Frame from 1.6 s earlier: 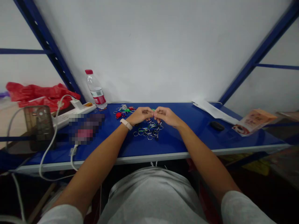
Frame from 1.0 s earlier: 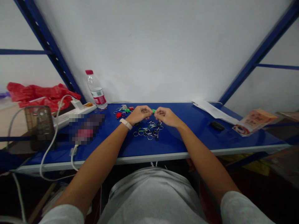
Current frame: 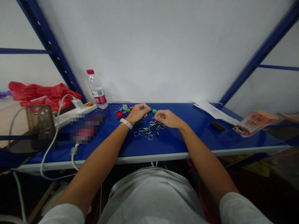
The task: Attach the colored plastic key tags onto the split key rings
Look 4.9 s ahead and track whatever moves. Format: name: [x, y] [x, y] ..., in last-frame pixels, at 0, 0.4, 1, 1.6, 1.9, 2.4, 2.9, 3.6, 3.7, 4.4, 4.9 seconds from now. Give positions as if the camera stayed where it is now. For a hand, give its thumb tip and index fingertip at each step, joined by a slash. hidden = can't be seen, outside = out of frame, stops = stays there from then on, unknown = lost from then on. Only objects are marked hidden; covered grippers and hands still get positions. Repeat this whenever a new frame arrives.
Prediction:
left hand: [150, 109]/[149, 111] [154, 114]/[152, 114] [156, 115]/[154, 116] [154, 112]/[152, 113] [152, 112]/[152, 113] [152, 113]/[152, 114] [154, 113]/[153, 115] [156, 113]/[154, 112] [155, 112]/[153, 111] stops
right hand: [155, 119]/[156, 120] [156, 114]/[156, 116] [156, 112]/[157, 113] [156, 112]/[157, 113] [154, 115]/[155, 117] [154, 115]/[153, 114] [155, 112]/[154, 114] [156, 112]/[154, 112] [155, 113]/[154, 112] [154, 114]/[154, 115] [156, 109]/[158, 109]

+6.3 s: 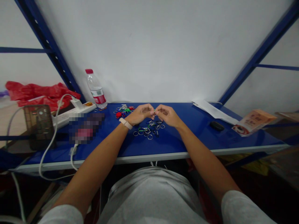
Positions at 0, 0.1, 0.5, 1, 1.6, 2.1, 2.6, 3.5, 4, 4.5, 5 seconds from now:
small metal keychain clasp: [155, 113] [154, 113] [154, 124] [154, 128] [153, 130] [153, 128] [152, 127] [152, 128] [152, 126] [150, 122] [150, 118]
left hand: [156, 113]/[154, 113] [156, 113]/[154, 113] [156, 125]/[153, 125] [156, 129]/[153, 129] [155, 130]/[152, 130] [155, 129]/[151, 128] [155, 129]/[151, 127] [154, 129]/[151, 128] [151, 128]/[150, 127] [150, 124]/[150, 125] [147, 122]/[150, 124]
right hand: [155, 112]/[156, 115] [155, 112]/[156, 115] [156, 125]/[156, 127] [157, 130]/[156, 132] [156, 130]/[155, 132] [155, 128]/[156, 130] [154, 128]/[155, 131] [154, 129]/[155, 132] [153, 127]/[155, 131] [155, 124]/[157, 129] [153, 123]/[155, 126]

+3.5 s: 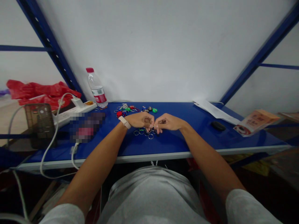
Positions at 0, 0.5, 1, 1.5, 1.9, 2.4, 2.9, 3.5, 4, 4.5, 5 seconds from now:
silver split key ring: hidden hidden [152, 126] [152, 124] [153, 118] [155, 114] [155, 111] [154, 111] stops
small metal keychain clasp: [153, 127] [153, 126] [151, 121] [152, 117] [151, 114] [153, 113] [154, 112] [152, 113] [152, 114] [151, 112] [154, 113]
left hand: [155, 129]/[152, 128] [152, 127]/[151, 127] [151, 123]/[151, 124] [148, 121]/[151, 123] [150, 116]/[151, 116] [154, 114]/[153, 114] [156, 111]/[154, 112] [155, 112]/[153, 113] [154, 113]/[153, 114] [153, 111]/[152, 113] [156, 114]/[154, 114]
right hand: [155, 129]/[156, 132] [154, 127]/[156, 130] [156, 123]/[158, 128] [154, 122]/[156, 125] [157, 115]/[156, 119] [156, 113]/[156, 116] [156, 109]/[156, 111] [156, 111]/[155, 110] [156, 112]/[156, 114] [155, 112]/[156, 113] [157, 114]/[156, 117]

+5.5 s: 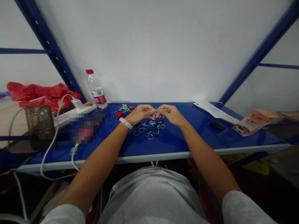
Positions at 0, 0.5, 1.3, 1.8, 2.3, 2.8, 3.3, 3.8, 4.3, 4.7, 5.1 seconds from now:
silver split key ring: [156, 111] [157, 110] [156, 107] [155, 105] [155, 107] [154, 108] [155, 107] [154, 107] [156, 107] stops

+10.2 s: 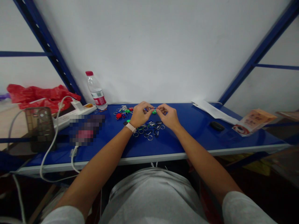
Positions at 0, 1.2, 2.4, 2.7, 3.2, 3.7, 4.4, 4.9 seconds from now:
right hand: [157, 110]/[157, 111] [157, 110]/[157, 111] [154, 113]/[155, 115] [153, 114]/[154, 116] [155, 111]/[156, 114] [155, 110]/[157, 112] [155, 111]/[157, 113] [154, 111]/[154, 113]

